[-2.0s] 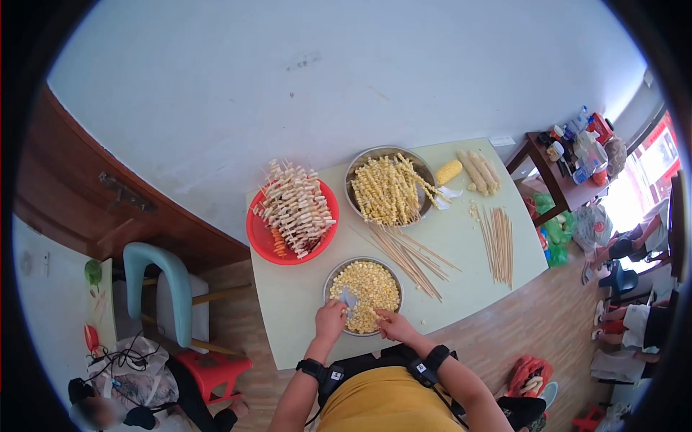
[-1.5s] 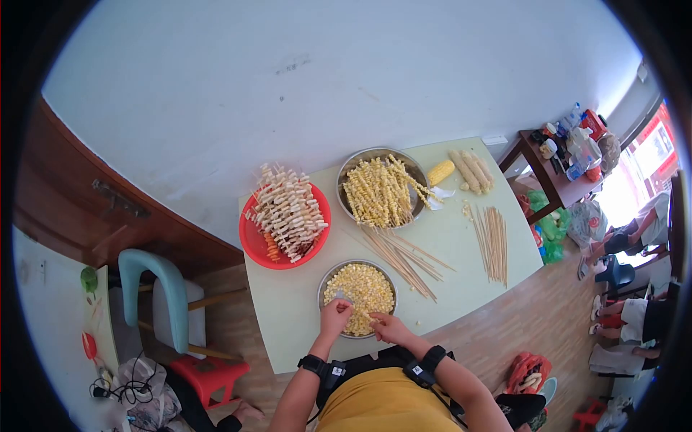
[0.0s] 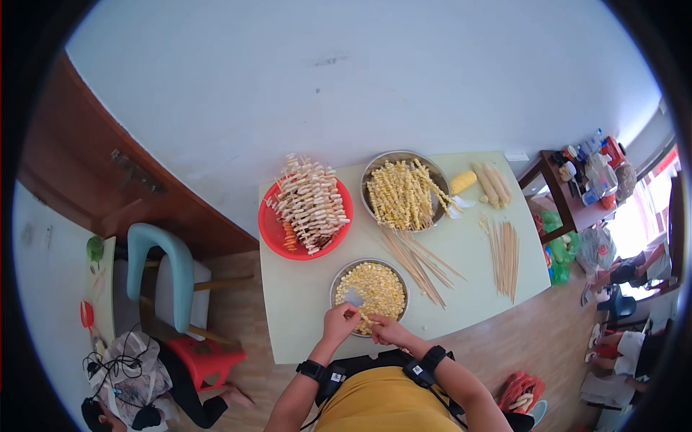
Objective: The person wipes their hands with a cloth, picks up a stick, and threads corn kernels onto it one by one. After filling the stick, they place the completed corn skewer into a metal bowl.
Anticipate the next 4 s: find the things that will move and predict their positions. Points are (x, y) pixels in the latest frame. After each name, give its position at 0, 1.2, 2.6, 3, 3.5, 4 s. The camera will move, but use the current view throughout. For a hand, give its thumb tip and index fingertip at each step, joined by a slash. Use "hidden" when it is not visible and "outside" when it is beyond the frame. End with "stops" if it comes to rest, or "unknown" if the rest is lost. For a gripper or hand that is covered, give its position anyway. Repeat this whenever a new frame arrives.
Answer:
wooden skewer with corn kernels: (365, 319) (353, 320) (413, 248) (414, 192) hidden hidden
left hand: (358, 315)/(356, 313) (342, 314)/(343, 317) (351, 301)/(354, 303) (345, 298)/(348, 301) (349, 297)/(352, 300) (352, 303)/(354, 304)
right hand: (370, 326)/(367, 317) (357, 328)/(353, 320) (420, 263)/(412, 265) (418, 206)/(411, 209) (432, 236)/(435, 236) (425, 297)/(429, 293)

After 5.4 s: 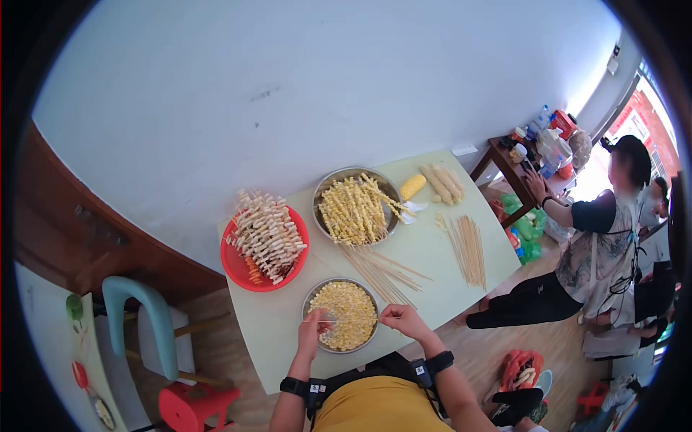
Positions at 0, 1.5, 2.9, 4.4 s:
thin wooden skewer: (359, 320) (354, 317) (377, 319) (373, 327)
left hand: (318, 316)/(326, 316) (336, 339)/(331, 337) (329, 331)/(331, 326) (329, 330)/(328, 327)
right hand: (383, 318)/(383, 319) (373, 306)/(363, 313) (365, 318)/(361, 317) (353, 328)/(350, 329)

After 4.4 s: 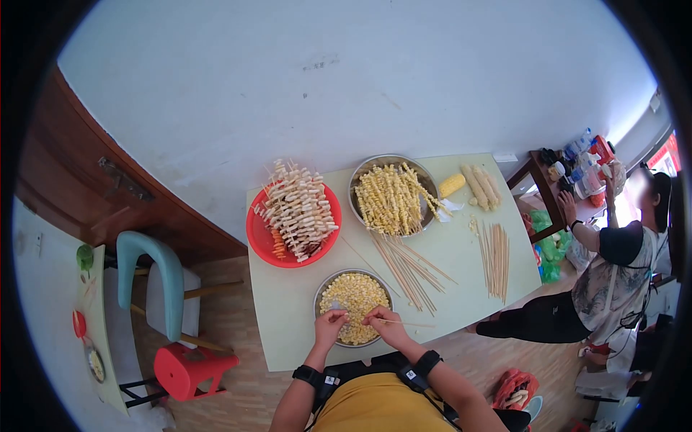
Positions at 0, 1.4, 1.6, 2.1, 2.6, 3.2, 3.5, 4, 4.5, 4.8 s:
thin wooden skewer: (391, 322) (396, 304) (385, 307) (370, 306) (356, 308) (344, 307) (347, 310) (341, 311) (341, 303) (349, 304)
left hand: (345, 317)/(345, 314) (341, 307)/(341, 304) (354, 306)/(353, 303) (355, 304)/(355, 300) (339, 303)/(325, 298) (339, 306)/(341, 308) (363, 314)/(364, 313) (360, 313)/(360, 311) (337, 303)/(339, 306) (357, 308)/(358, 309)
right hand: (371, 319)/(369, 320) (415, 300)/(401, 303) (407, 302)/(393, 305) (396, 308)/(383, 310) (390, 310)/(384, 316) (382, 317)/(376, 323) (373, 314)/(367, 321) (371, 311)/(365, 318) (383, 304)/(381, 302) (368, 311)/(364, 301)

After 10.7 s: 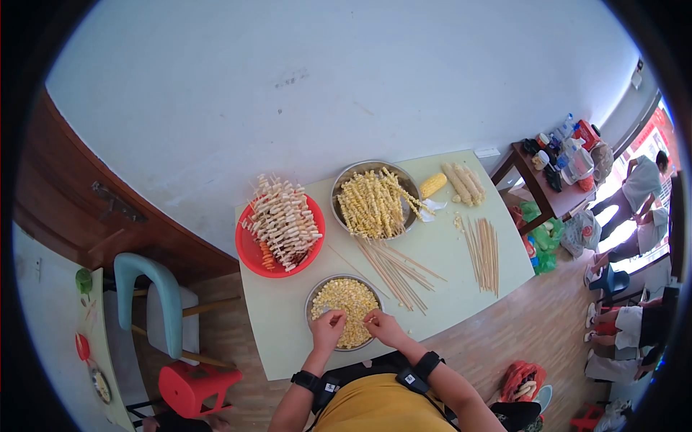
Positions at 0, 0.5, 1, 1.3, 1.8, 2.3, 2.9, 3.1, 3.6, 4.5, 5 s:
thin wooden skewer: (351, 320) (343, 313) (346, 313) (348, 311) (346, 314) (344, 314) (360, 310) (392, 298) (407, 303) (391, 309) (384, 315)
left hand: (344, 318)/(343, 315) (314, 309)/(313, 306) (313, 309)/(313, 306) (315, 310)/(315, 306) (353, 319)/(352, 312) (356, 321)/(355, 316) (333, 320)/(329, 316) (333, 325)/(332, 328) (345, 321)/(341, 315) (338, 322)/(339, 318) (337, 323)/(338, 317)
right hand: (368, 324)/(366, 321) (371, 319)/(371, 317) (378, 315)/(374, 314) (379, 313)/(375, 311) (363, 316)/(362, 313) (363, 317)/(361, 312) (384, 312)/(380, 311) (394, 302)/(389, 300) (389, 302)/(384, 310) (381, 306)/(375, 315) (372, 313)/(366, 317)

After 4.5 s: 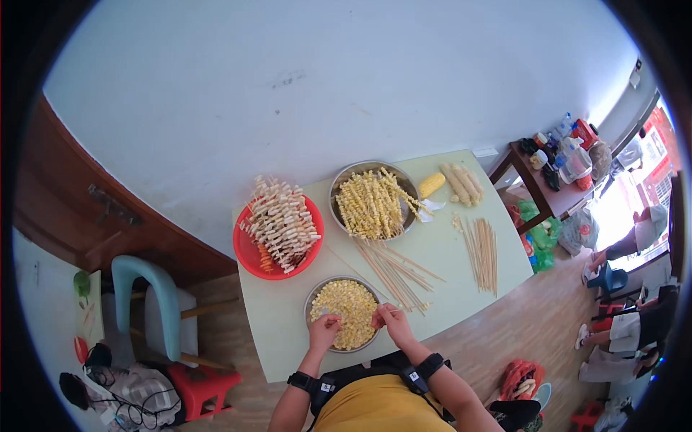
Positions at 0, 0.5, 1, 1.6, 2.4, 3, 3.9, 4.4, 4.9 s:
thin wooden skewer: (391, 310) (384, 316) (383, 316) (378, 318) (374, 318) (375, 309) (365, 305) (354, 306) (373, 300)
left hand: (337, 324)/(339, 320) (337, 325)/(337, 319) (335, 324)/(336, 319) (334, 323)/(334, 320) (333, 320)/(334, 316) (329, 317)/(329, 314) (334, 312)/(335, 310) (361, 308)/(363, 304) (338, 315)/(335, 306)
right hand: (381, 307)/(375, 317) (372, 315)/(367, 319) (371, 317)/(365, 319) (367, 317)/(363, 321) (360, 318)/(357, 319) (390, 299)/(371, 305) (391, 299)/(380, 296) (375, 306)/(368, 305) (399, 295)/(388, 299)

